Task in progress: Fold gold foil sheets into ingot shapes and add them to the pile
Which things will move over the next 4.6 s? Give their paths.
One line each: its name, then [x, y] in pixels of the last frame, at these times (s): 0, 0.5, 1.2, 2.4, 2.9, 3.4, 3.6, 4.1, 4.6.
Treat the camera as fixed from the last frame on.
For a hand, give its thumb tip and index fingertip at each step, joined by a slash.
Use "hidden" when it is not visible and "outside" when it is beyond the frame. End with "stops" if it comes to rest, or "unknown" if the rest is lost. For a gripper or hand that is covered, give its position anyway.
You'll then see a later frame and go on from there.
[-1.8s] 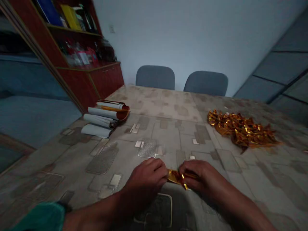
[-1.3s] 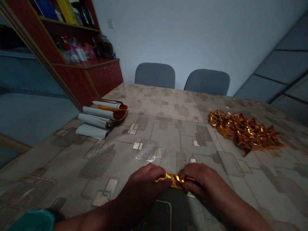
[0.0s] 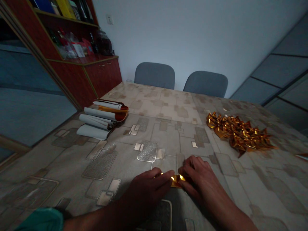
gold foil sheet: [176, 180] [175, 179] [172, 178] [171, 180] [170, 179] [170, 179] [169, 179] [169, 181] [171, 173]
left hand: [165, 187]/[176, 184] [163, 186]/[174, 183] [159, 214]/[175, 187] [155, 215]/[170, 189] [152, 208]/[168, 188] [162, 197]/[164, 189] [165, 186]/[164, 188] [167, 182]/[165, 179] [172, 172]/[169, 180]
right hand: [181, 178]/[182, 181] [177, 181]/[177, 184] [177, 181]/[176, 181] [181, 182]/[176, 184] [177, 184]/[177, 182] [179, 177]/[177, 180] [177, 177]/[178, 178] [178, 177]/[174, 176] [176, 169]/[176, 176]

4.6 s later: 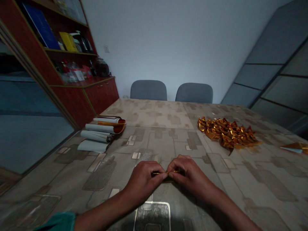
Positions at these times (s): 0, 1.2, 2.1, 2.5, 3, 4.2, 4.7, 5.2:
gold foil sheet: [167, 175] [165, 168] [164, 171] [165, 168] [165, 165] [169, 176] [164, 184] [164, 173]
left hand: [167, 173]/[165, 182] [161, 166]/[157, 176] [161, 169]/[160, 177] [166, 180]/[162, 176] [163, 173]/[166, 173] [166, 173]/[169, 172] [166, 181]/[162, 182] [166, 172]/[163, 171]
right hand: [171, 170]/[171, 177] [177, 158]/[169, 167] [165, 172]/[165, 178] [168, 167]/[168, 175] [167, 168]/[166, 173] [168, 167]/[170, 172] [166, 171]/[167, 177] [166, 170]/[168, 180]

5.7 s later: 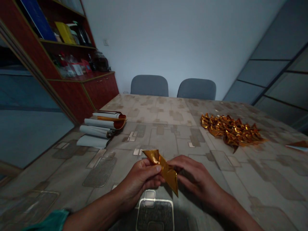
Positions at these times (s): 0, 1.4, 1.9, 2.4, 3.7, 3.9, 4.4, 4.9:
gold foil sheet: [164, 170] [162, 165] [162, 164] [162, 165] [162, 168] [161, 166] stops
left hand: [166, 167]/[163, 166] [170, 173]/[167, 170] [170, 172]/[169, 171] [170, 172]/[169, 174] [172, 175]/[170, 176] [172, 173]/[170, 175] [167, 169]/[168, 168] [168, 171]/[168, 172]
right hand: [173, 176]/[165, 169] [168, 173]/[169, 179] [168, 172]/[171, 178] [169, 170]/[174, 177] [168, 173]/[169, 180] [167, 172]/[169, 178] [168, 171]/[172, 173] [167, 173]/[170, 174]

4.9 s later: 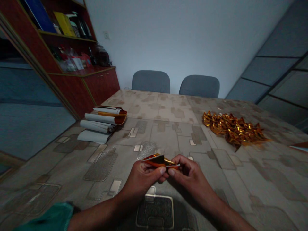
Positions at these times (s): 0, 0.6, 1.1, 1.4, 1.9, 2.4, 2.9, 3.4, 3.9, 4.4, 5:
gold foil sheet: [161, 162] [161, 162] [163, 160] [170, 175] [171, 178] [168, 167] [166, 167] [166, 170] [165, 164] [165, 168] [165, 162]
left hand: [169, 168]/[168, 169] [170, 169]/[167, 172] [168, 165]/[161, 156] [171, 177]/[165, 170] [171, 177]/[165, 175] [170, 174]/[171, 175] [166, 162]/[165, 163] [168, 166]/[165, 169] [166, 162]/[165, 166] [170, 170]/[167, 176] [170, 169]/[171, 168]
right hand: [167, 170]/[170, 170] [167, 166]/[172, 172] [171, 164]/[169, 174] [178, 164]/[174, 145] [171, 174]/[167, 168] [170, 168]/[172, 174] [174, 175]/[163, 167] [169, 185]/[158, 181] [168, 179]/[164, 168] [166, 189]/[166, 186] [169, 167]/[175, 176]

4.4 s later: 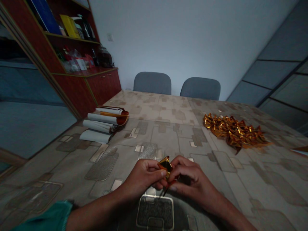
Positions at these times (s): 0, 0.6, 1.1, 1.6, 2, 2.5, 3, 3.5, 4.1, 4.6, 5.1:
left hand: [171, 171]/[168, 177] [171, 170]/[172, 170] [172, 173]/[174, 175] [171, 174]/[174, 176] [171, 169]/[171, 171] [171, 169]/[171, 171] [171, 171]/[171, 175] [169, 167]/[170, 168] [171, 170]/[172, 173] [172, 171]/[172, 176] [171, 170]/[172, 177]
right hand: [167, 189]/[167, 187] [170, 168]/[176, 178] [168, 170]/[174, 179] [170, 168]/[173, 177] [171, 171]/[173, 175] [171, 171]/[173, 172] [169, 171]/[173, 171] [172, 169]/[176, 173] [168, 172]/[174, 175] [166, 171]/[175, 174] [168, 172]/[177, 176]

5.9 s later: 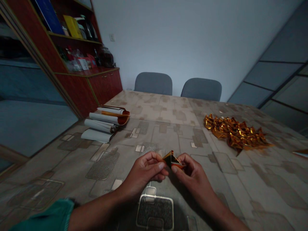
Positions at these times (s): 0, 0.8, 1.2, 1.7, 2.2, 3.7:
gold foil sheet: [172, 161] [173, 167] [173, 169] [172, 172] [169, 183] [172, 184]
left hand: [169, 163]/[163, 164] [170, 166]/[166, 170] [171, 168]/[163, 171] [169, 169]/[168, 172] [168, 179]/[164, 179] [169, 174]/[172, 177]
right hand: [171, 166]/[178, 170] [168, 172]/[173, 177] [166, 173]/[174, 179] [174, 163]/[171, 177] [175, 172]/[176, 189] [173, 177]/[167, 179]

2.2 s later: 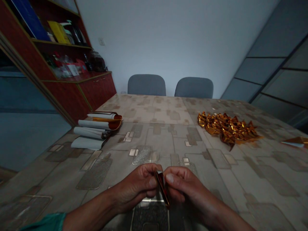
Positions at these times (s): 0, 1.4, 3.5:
left hand: [160, 182]/[157, 182] [162, 177]/[165, 179] [163, 181]/[161, 174]
right hand: [166, 174]/[169, 191] [166, 179]/[160, 181] [164, 174]/[165, 183]

